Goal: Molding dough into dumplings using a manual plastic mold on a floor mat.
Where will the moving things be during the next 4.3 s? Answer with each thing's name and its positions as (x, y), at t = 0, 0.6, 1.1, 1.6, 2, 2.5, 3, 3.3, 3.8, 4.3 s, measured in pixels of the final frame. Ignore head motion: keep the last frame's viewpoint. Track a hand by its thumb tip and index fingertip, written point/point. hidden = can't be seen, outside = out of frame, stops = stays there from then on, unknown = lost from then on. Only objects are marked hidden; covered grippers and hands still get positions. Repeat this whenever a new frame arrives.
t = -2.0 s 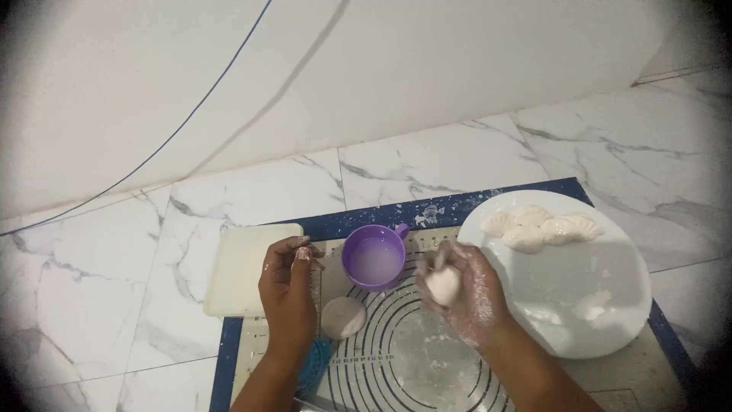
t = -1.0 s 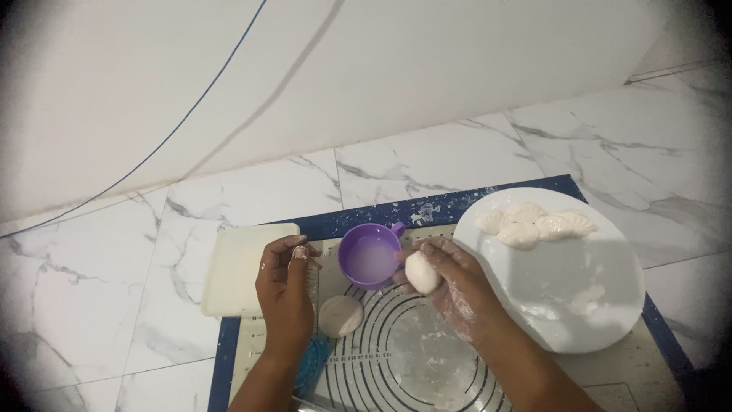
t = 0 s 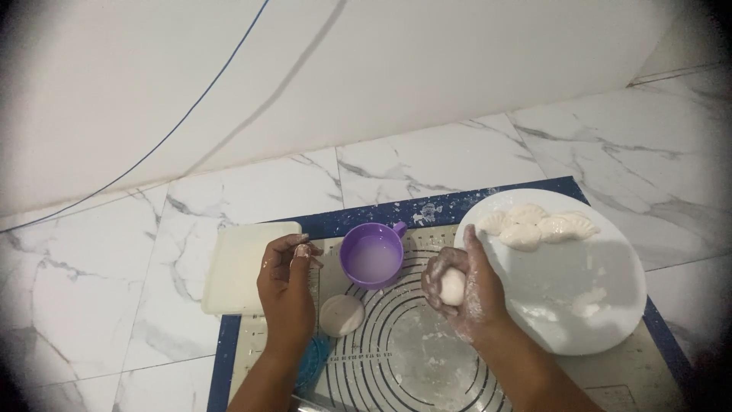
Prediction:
white dough piece: (452, 286) (425, 279) (451, 292) (454, 275) (438, 265) (444, 252) (454, 274) (451, 277) (424, 254) (411, 276)
left hand: (305, 253)/(307, 238) (304, 254)/(306, 239) (301, 255)/(304, 241) (303, 253)/(306, 240) (301, 255)/(305, 240) (303, 253)/(306, 241) (302, 254)/(305, 240) (302, 254)/(305, 241) (303, 254)/(307, 240) (372, 302)/(377, 258)
right hand: (473, 227)/(445, 278) (431, 255)/(409, 256) (453, 241)/(447, 284) (461, 233)/(447, 265) (466, 238)/(442, 240) (458, 235)/(446, 221) (461, 241)/(457, 248) (459, 236)/(448, 262) (431, 263)/(418, 226) (405, 303)/(412, 259)

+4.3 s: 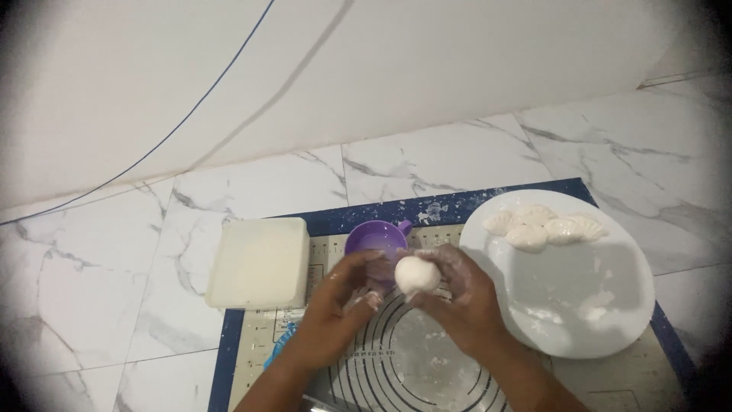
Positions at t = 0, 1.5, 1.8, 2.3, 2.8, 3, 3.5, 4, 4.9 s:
white dough piece: (417, 276) (393, 298) (392, 299) (392, 302) (395, 297) (393, 294) (393, 297) (394, 299) (398, 302)
left hand: (379, 301)/(384, 257) (391, 314)/(380, 269) (392, 312)/(380, 272) (392, 311)/(379, 274) (388, 305)/(382, 249) (386, 306)/(379, 257) (387, 305)/(374, 267) (387, 305)/(379, 264) (392, 313)/(390, 275)
right hand: (411, 303)/(419, 258) (388, 326)/(393, 282) (384, 327)/(392, 279) (393, 327)/(386, 277) (388, 317)/(397, 275) (386, 315)/(399, 273) (387, 325)/(393, 271) (394, 323)/(392, 272) (396, 336)/(396, 273)

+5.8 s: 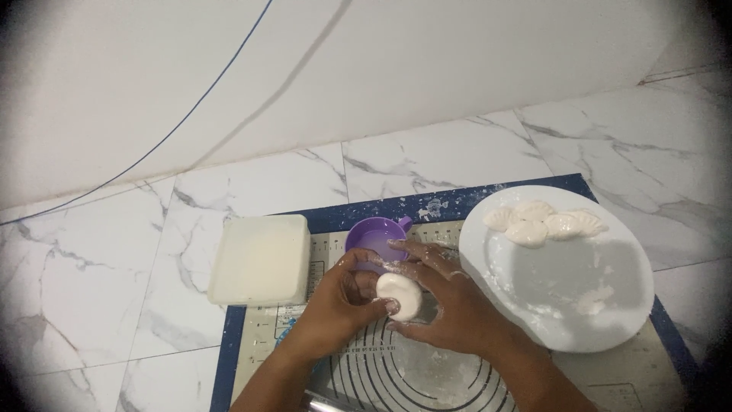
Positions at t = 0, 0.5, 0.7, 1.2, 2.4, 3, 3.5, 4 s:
right hand: (399, 330)/(396, 270) (392, 330)/(402, 257) (399, 325)/(398, 255) (395, 315)/(409, 249) (399, 322)/(397, 259) (398, 321)/(394, 254) (389, 330)/(404, 265) (397, 327)/(397, 263)

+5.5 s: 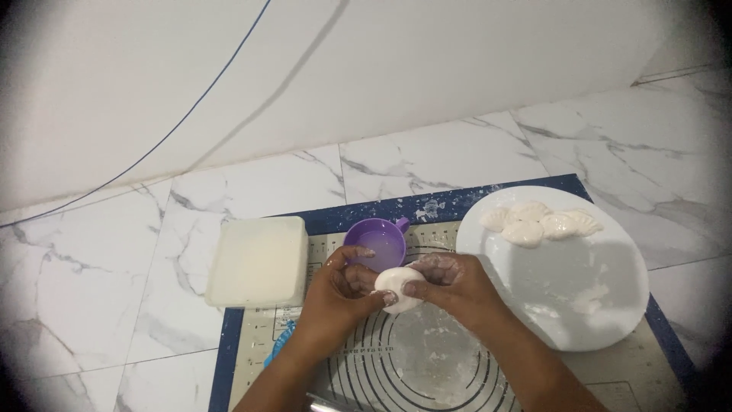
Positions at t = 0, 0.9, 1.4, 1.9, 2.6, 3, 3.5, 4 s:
right hand: (410, 294)/(407, 273) (412, 277)/(407, 265) (411, 279)/(407, 268) (407, 284)/(402, 279) (418, 277)/(412, 267) (410, 286)/(403, 271) stops

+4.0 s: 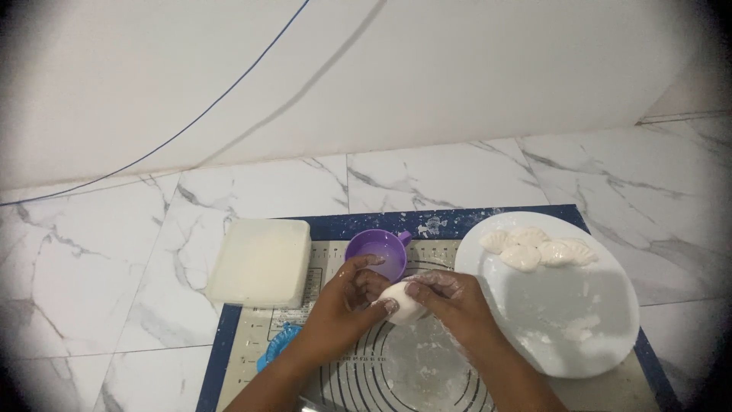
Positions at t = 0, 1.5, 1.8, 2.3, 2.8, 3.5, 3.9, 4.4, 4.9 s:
white dough piece: (403, 302) (401, 304) (400, 308) (405, 302) (402, 300) (422, 282) (430, 279) (436, 279) (456, 276)
blue plastic dumpling mold: (279, 348) (279, 348) (279, 348) (279, 348) (279, 348) (279, 348) (304, 350) (295, 353) (408, 294)
left hand: (388, 309)/(382, 263) (385, 301)/(380, 264) (385, 302)/(380, 269) (385, 302)/(383, 266) (386, 302)/(382, 266) (324, 261)/(319, 243) (287, 343)/(264, 349) (274, 351)/(267, 347) (385, 292)/(384, 292)
right hand: (413, 294)/(407, 286) (411, 291)/(407, 293) (412, 290)/(401, 281) (415, 286)/(404, 279) (417, 285)/(405, 279) (442, 269)/(431, 258) (445, 279)/(435, 253) (458, 272)/(438, 254) (481, 267)/(464, 250)

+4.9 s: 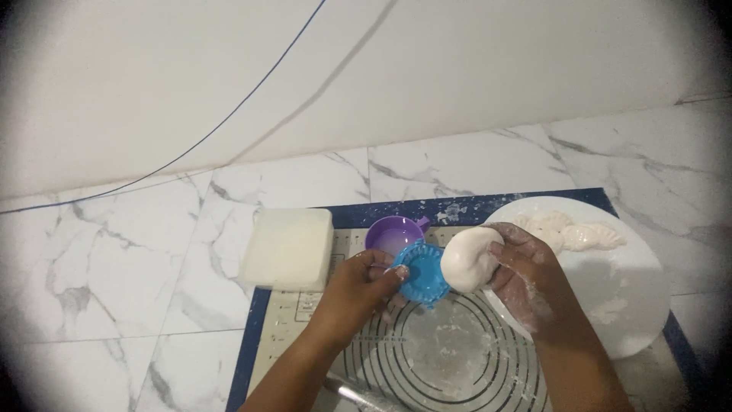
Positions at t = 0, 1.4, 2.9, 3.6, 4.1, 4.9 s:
white dough piece: (471, 259) (446, 279) (439, 261) (433, 261) (423, 258) (427, 288)
blue plastic dumpling mold: (422, 272) (430, 260) (432, 251) (426, 247) (417, 246) (411, 283)
left hand: (401, 273)/(400, 273) (412, 284)/(419, 274) (403, 282)/(412, 270) (411, 293)/(409, 281) (408, 288)/(407, 281) (424, 311)/(419, 273)
right hand: (497, 249)/(480, 233) (455, 272)/(460, 247) (457, 266)/(464, 243) (444, 286)/(459, 248) (432, 299)/(443, 245) (443, 330)/(425, 266)

